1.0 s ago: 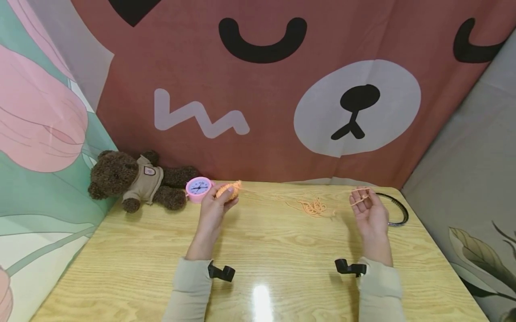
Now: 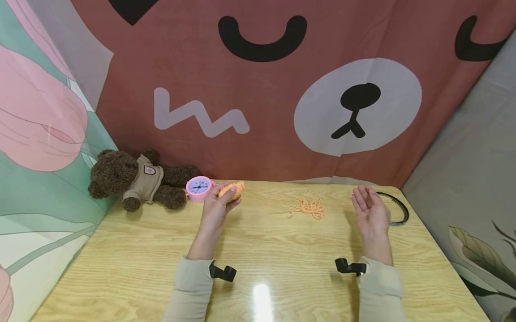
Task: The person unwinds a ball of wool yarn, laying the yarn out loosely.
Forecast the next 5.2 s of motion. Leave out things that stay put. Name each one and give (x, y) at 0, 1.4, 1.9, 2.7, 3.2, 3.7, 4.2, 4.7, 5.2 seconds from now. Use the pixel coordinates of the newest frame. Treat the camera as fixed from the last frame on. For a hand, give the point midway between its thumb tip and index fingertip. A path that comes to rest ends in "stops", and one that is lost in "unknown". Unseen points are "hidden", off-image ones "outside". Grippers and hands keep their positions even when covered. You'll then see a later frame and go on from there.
orange ball of wool yarn: (232, 191) (261, 202) (258, 199) (250, 197) (244, 195) (232, 192) (224, 190) (218, 187) (220, 188)
left hand: (236, 187) (267, 198) (264, 196) (255, 194) (249, 191) (236, 188) (228, 185) (220, 183) (223, 183)
right hand: (370, 186) (277, 205) (280, 206) (312, 190) (328, 185) (345, 182) (376, 185) (400, 193) (395, 191)

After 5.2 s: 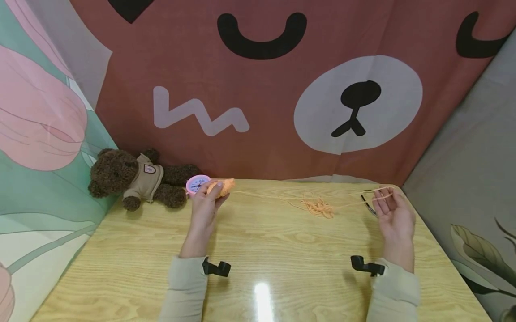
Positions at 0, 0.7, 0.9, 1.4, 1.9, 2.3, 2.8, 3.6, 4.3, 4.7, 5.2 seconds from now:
orange ball of wool yarn: (220, 187) (238, 191) (250, 195) (259, 199) (256, 199) (255, 198) (251, 196) (249, 195) (257, 209) (262, 211) (264, 205)
left hand: (223, 181) (242, 187) (255, 190) (263, 191) (261, 191) (259, 191) (253, 190) (255, 192) (267, 208) (270, 208) (268, 199)
right hand: (396, 189) (353, 181) (316, 183) (272, 205) (269, 210) (292, 196) (317, 183) (321, 182) (335, 179) (318, 180) (278, 202)

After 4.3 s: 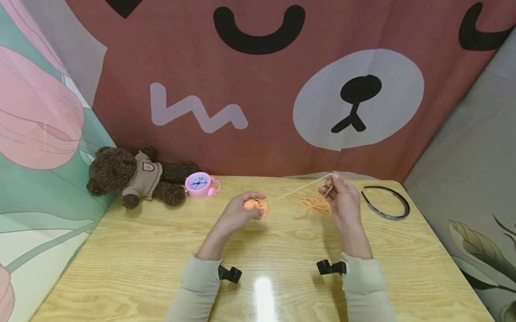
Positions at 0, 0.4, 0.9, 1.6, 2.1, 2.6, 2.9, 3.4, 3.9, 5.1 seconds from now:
orange ball of wool yarn: (256, 207) (261, 208) (263, 203) (257, 198) (247, 193) (243, 191) (244, 192) (254, 196) (262, 199) (251, 192)
left hand: (266, 206) (269, 205) (267, 196) (260, 191) (245, 187) (242, 185) (246, 186) (256, 190) (262, 192) (257, 192)
right hand: (334, 175) (317, 176) (277, 199) (274, 212) (270, 210) (287, 196) (308, 180) (295, 183) (272, 202) (297, 183)

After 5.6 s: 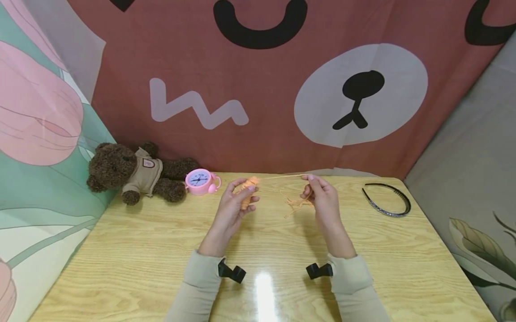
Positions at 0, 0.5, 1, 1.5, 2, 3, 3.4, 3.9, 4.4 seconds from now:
orange ball of wool yarn: (247, 191) (243, 190) (245, 190) (239, 189) (241, 191) (226, 186) (240, 191) (254, 195) (259, 200)
left hand: (252, 183) (246, 181) (248, 182) (241, 180) (244, 182) (226, 179) (240, 183) (258, 184) (266, 191)
right hand: (308, 176) (333, 172) (355, 171) (366, 174) (342, 172) (334, 176) (305, 178) (265, 203) (293, 182)

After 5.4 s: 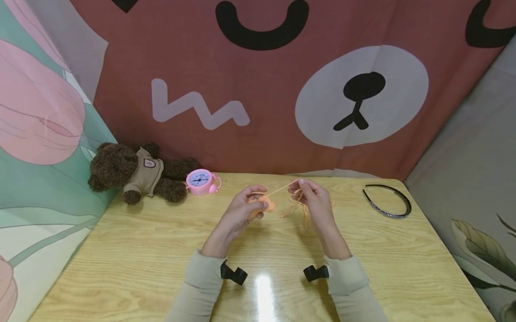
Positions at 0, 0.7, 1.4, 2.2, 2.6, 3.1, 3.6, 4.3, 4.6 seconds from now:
orange ball of wool yarn: (261, 206) (259, 204) (248, 195) (238, 192) (240, 192) (253, 200) (258, 204) (246, 193) (246, 192)
left hand: (270, 198) (267, 196) (251, 183) (242, 181) (245, 181) (259, 189) (265, 195) (249, 183) (247, 182)
right hand: (298, 181) (305, 179) (310, 178) (343, 173) (349, 174) (289, 184) (284, 198) (293, 190) (300, 187)

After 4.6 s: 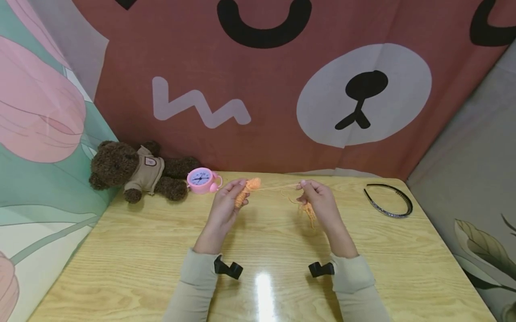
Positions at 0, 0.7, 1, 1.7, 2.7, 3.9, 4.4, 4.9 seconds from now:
orange ball of wool yarn: (247, 191) (247, 192) (240, 189) (229, 187) (250, 193) (242, 189) (234, 187) (230, 186)
left hand: (248, 181) (248, 181) (240, 179) (228, 175) (252, 182) (244, 181) (236, 179) (230, 177)
right hand: (301, 186) (323, 176) (337, 174) (366, 178) (291, 182) (310, 181) (334, 173) (370, 173)

